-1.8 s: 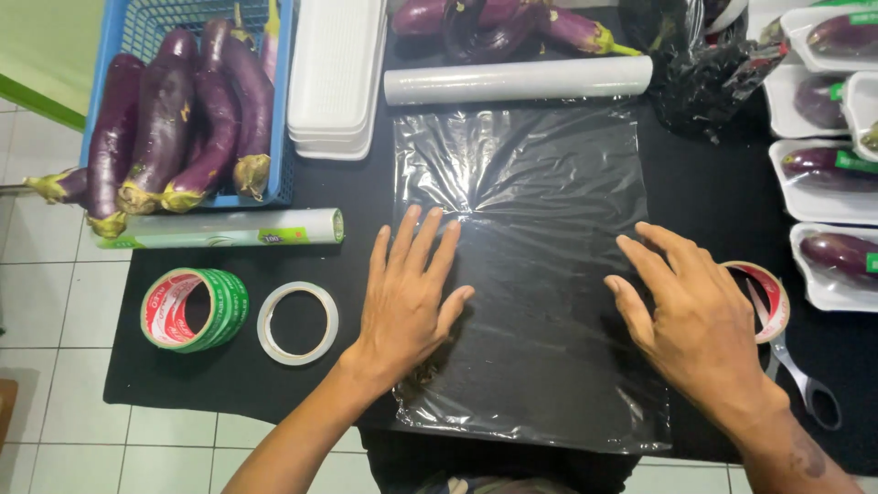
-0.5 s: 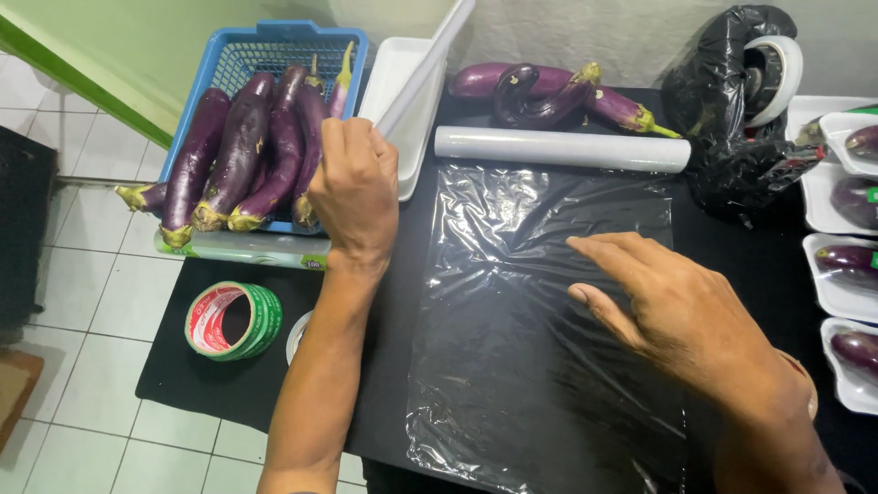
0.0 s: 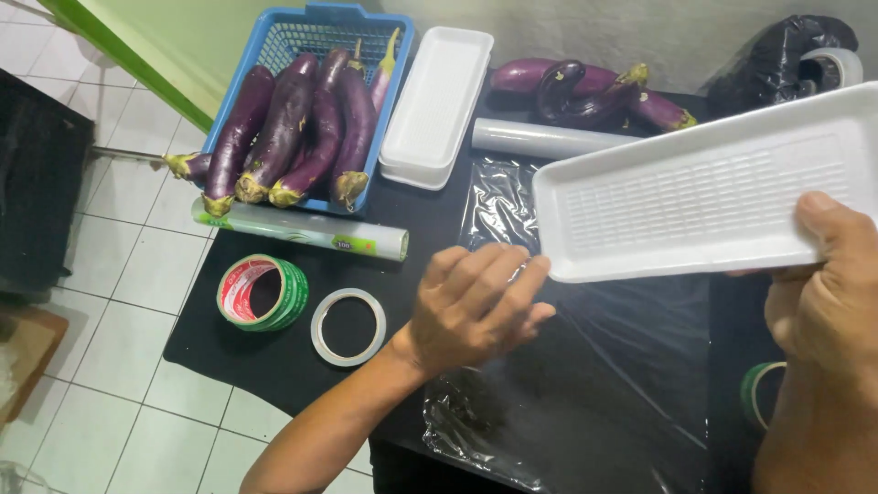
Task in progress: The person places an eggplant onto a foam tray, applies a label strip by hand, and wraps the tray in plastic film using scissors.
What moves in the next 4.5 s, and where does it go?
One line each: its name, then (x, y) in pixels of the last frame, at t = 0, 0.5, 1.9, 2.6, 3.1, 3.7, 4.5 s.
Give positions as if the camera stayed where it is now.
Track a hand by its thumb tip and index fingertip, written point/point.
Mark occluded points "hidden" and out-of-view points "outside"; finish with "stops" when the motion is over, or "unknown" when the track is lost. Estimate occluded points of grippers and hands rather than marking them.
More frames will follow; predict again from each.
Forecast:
white foam tray: (707, 192) (694, 192) (572, 273) (519, 332) (530, 343) (492, 321) (351, 344)
dark purple eggplant with a scar: (280, 126) (287, 112) (557, 280) (526, 342) (530, 334) (486, 319) (355, 345)
sheet of clear plastic film: (576, 329) (576, 329) (576, 329) (576, 329) (576, 329) (576, 329) (523, 326)
left hand: (553, 308)/(546, 265) (311, 143)/(267, 136) (553, 281)/(533, 203) (489, 295)/(478, 247) (480, 323)/(477, 280) (429, 307)/(421, 265) (292, 346)/(287, 307)
right hand: (808, 198)/(778, 179) (770, 228)/(778, 195) (592, 243)/(581, 218) (537, 358)/(509, 284) (541, 383)/(563, 315) (526, 372)/(549, 331) (408, 434)/(416, 439)

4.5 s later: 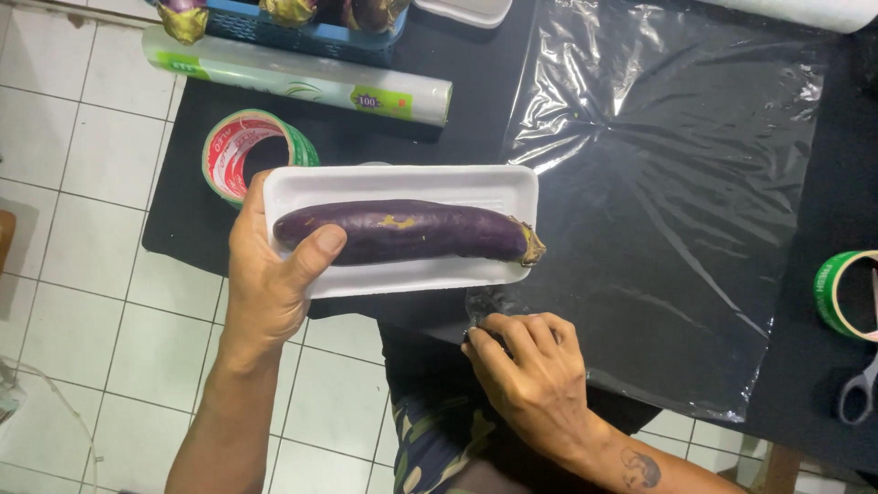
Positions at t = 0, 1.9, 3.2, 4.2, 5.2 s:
white foam tray: (401, 231) (647, 199) (656, 189) stops
dark purple eggplant with a scar: (407, 232) (635, 212) stops
sheet of clear plastic film: (652, 206) (773, 191) (652, 191) (651, 183) (637, 203)
left hand: (335, 230)/(314, 183) (566, 188)/(538, 144) (512, 255)/(516, 263) (514, 242)/(514, 250) (500, 276)/(499, 282)
right hand: (466, 333)/(477, 338) (564, 298)/(551, 306) (762, 299)/(788, 288) (755, 318)/(763, 298) (766, 351)/(765, 343)

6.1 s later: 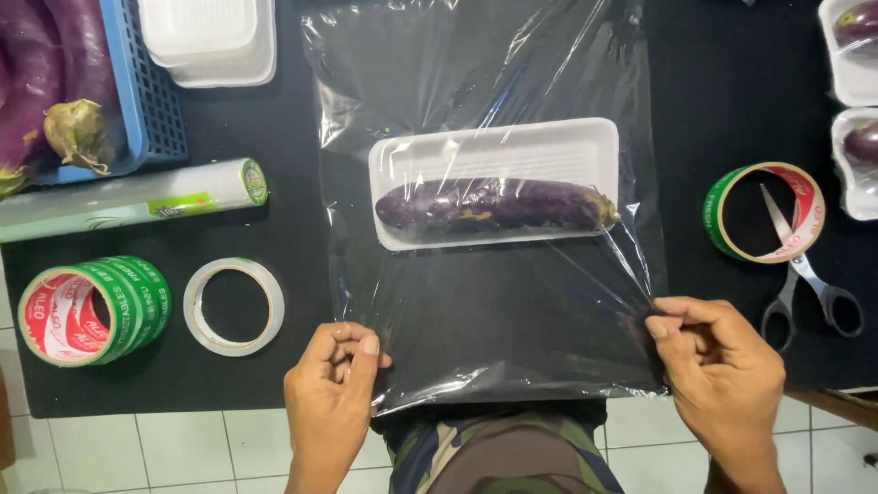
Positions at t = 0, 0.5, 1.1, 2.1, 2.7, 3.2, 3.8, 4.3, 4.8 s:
white foam tray: (494, 184) (494, 184) (494, 184) (495, 185) (498, 165) (504, 94) (503, 91) (506, 15) (502, 119)
dark purple eggplant with a scar: (494, 207) (494, 207) (494, 207) (496, 203) (498, 160) hidden hidden outside (507, 91)
sheet of clear plastic film: (491, 199) (493, 193) (491, 188) (488, 178) (483, 139) (483, 54) (476, 37) outside (473, 39)
left hand: (369, 340)/(374, 348) (367, 338)/(361, 348) (357, 362)/(325, 346) (451, 284)/(414, 150) (408, 220)/(398, 94) (391, 127)/(397, 33) (395, 156)/outside (335, 19)/outside (372, 137)/(419, 77)
right hand: (657, 322)/(662, 304) (647, 313)/(659, 298) (671, 326)/(682, 312) (558, 274)/(570, 139) (583, 208)/(565, 105) (591, 122)/(600, 37) (591, 142)/(596, 29) (600, 41)/outside (591, 132)/(614, 58)

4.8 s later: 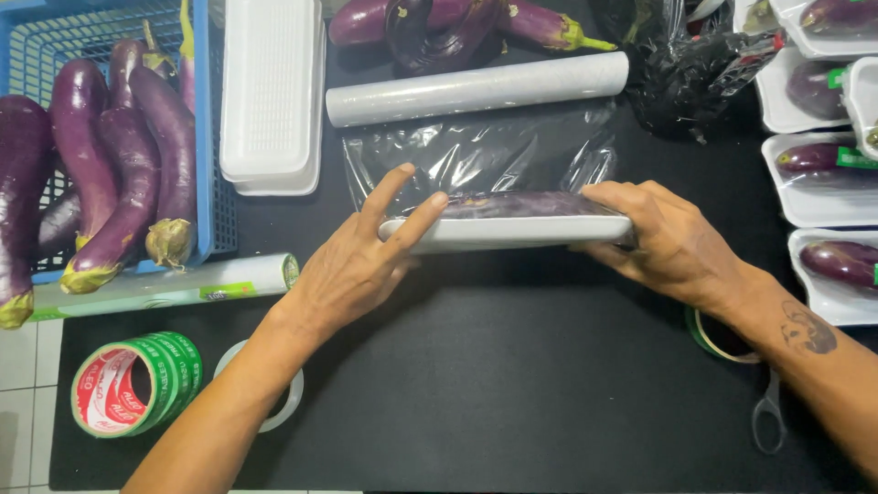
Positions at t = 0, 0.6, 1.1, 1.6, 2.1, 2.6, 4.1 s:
white foam tray: (506, 229) (495, 285) (501, 286) (501, 282) (500, 302) (503, 307) (505, 312)
dark purple eggplant with a scar: (510, 206) (492, 269) (498, 270) (501, 272) (500, 294) (502, 299) (506, 301)
sheet of clear plastic film: (483, 162) (483, 197) (490, 198) (489, 192) (489, 214) (490, 215) (495, 209)
left hand: (397, 241)/(439, 204) (419, 330)/(420, 302) (412, 335)/(419, 333) (416, 330)/(427, 336) (421, 358)/(428, 359) (447, 374)/(434, 366) (480, 96)/(480, 78)
right hand: (582, 242)/(595, 191) (581, 325)/(581, 273) (585, 334)/(611, 285) (604, 317)/(606, 354) (605, 336)/(613, 371) (621, 335)/(615, 369) (604, 382)/(616, 376)

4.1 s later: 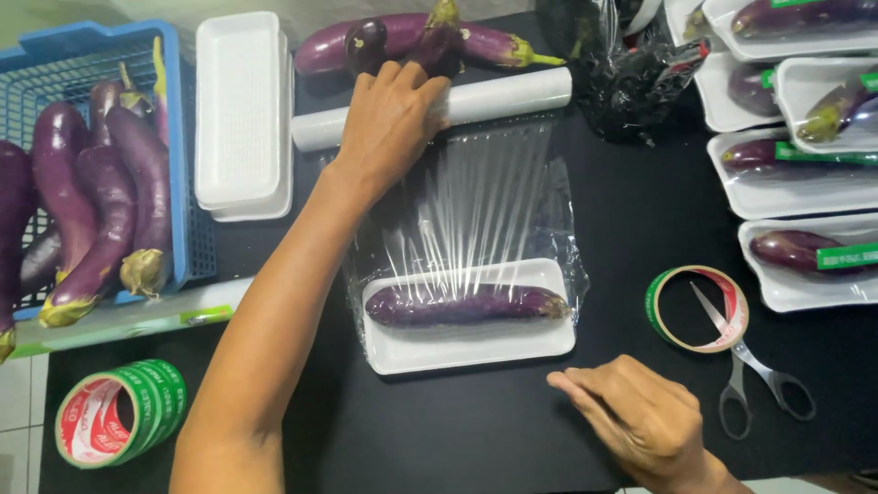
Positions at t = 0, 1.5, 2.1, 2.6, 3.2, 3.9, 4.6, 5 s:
sheet of clear plastic film: (466, 220) (473, 219) (472, 218) (480, 234) (486, 233) (482, 240) (472, 245) (477, 246)
white roll of plastic film: (436, 108) (437, 111) (435, 111) (429, 129) stops
black-handled scissors: (741, 351) (794, 329) (667, 235) (667, 232) (671, 231) (664, 227) (613, 217) (604, 219)
left hand: (437, 113)/(435, 97) (457, 114)/(475, 79) (458, 117)/(475, 82) (570, 154)/(597, 156) (561, 192)/(590, 214) (574, 193)/(613, 193) (569, 195)/(614, 193) (570, 205)/(610, 192)
right hand: (561, 379)/(571, 374) (827, 370)/(825, 318) (698, 261)/(681, 222) (695, 259)/(684, 220) (700, 261)/(682, 219) (694, 268)/(669, 248) (653, 245)/(618, 224) (640, 246)/(606, 231)

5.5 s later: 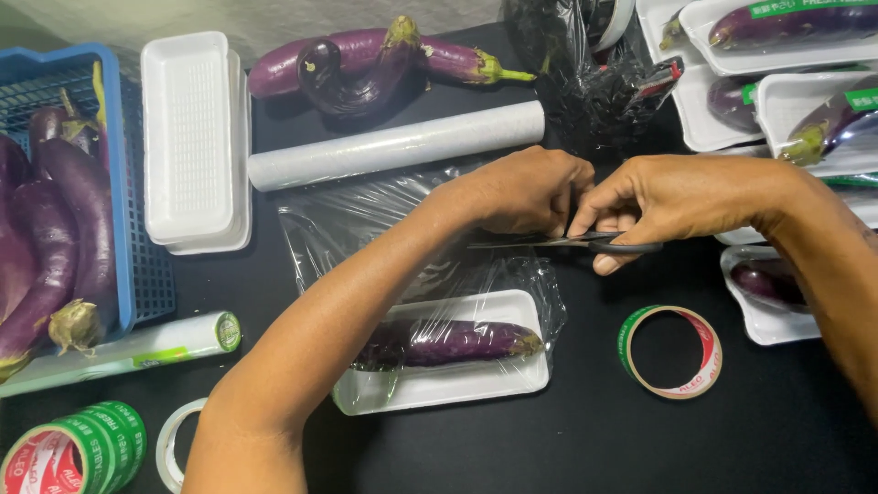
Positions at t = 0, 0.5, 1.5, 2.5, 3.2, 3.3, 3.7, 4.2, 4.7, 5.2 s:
sheet of clear plastic film: (450, 272) (449, 271) (440, 269) (431, 267) (429, 267) (431, 267) (431, 269) (429, 268) (423, 270) (418, 270)
black-handled scissors: (562, 243) (556, 242) (528, 243) (490, 244) (465, 246) (459, 246) (434, 251) (418, 253) (394, 258) (370, 262)
left hand: (550, 229)/(571, 215) (571, 232)/(566, 211) (507, 206)/(550, 214) (457, 205)/(506, 206) (396, 205)/(447, 204) (400, 206)/(450, 203) (413, 209)/(457, 205) (376, 206)/(423, 212) (387, 207)/(426, 213) (377, 204)/(404, 208)
right hand: (597, 273)/(570, 256) (588, 271)/(566, 255) (557, 271)/(542, 256) (514, 273)/(504, 261) (491, 278)/(480, 264) (483, 278)/(477, 267) (463, 278)/(455, 267) (441, 281)/(432, 269) (419, 285)/(408, 268) (383, 291)/(382, 267)

